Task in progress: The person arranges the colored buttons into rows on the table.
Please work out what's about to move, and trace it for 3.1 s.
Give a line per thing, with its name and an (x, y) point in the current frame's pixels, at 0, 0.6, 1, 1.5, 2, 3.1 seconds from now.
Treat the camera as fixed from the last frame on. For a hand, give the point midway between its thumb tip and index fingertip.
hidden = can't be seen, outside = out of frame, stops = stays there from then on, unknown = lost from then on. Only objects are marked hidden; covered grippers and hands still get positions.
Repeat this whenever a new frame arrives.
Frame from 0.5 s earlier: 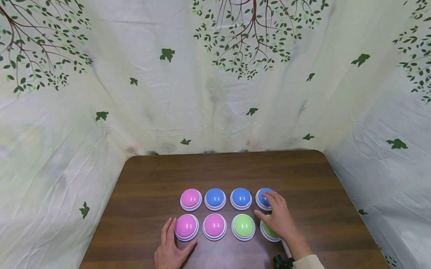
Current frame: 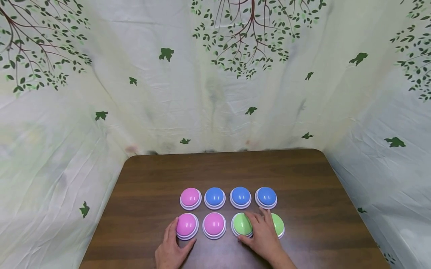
right hand: (235, 225) (238, 225) (237, 226) (238, 226) (253, 225) (267, 227)

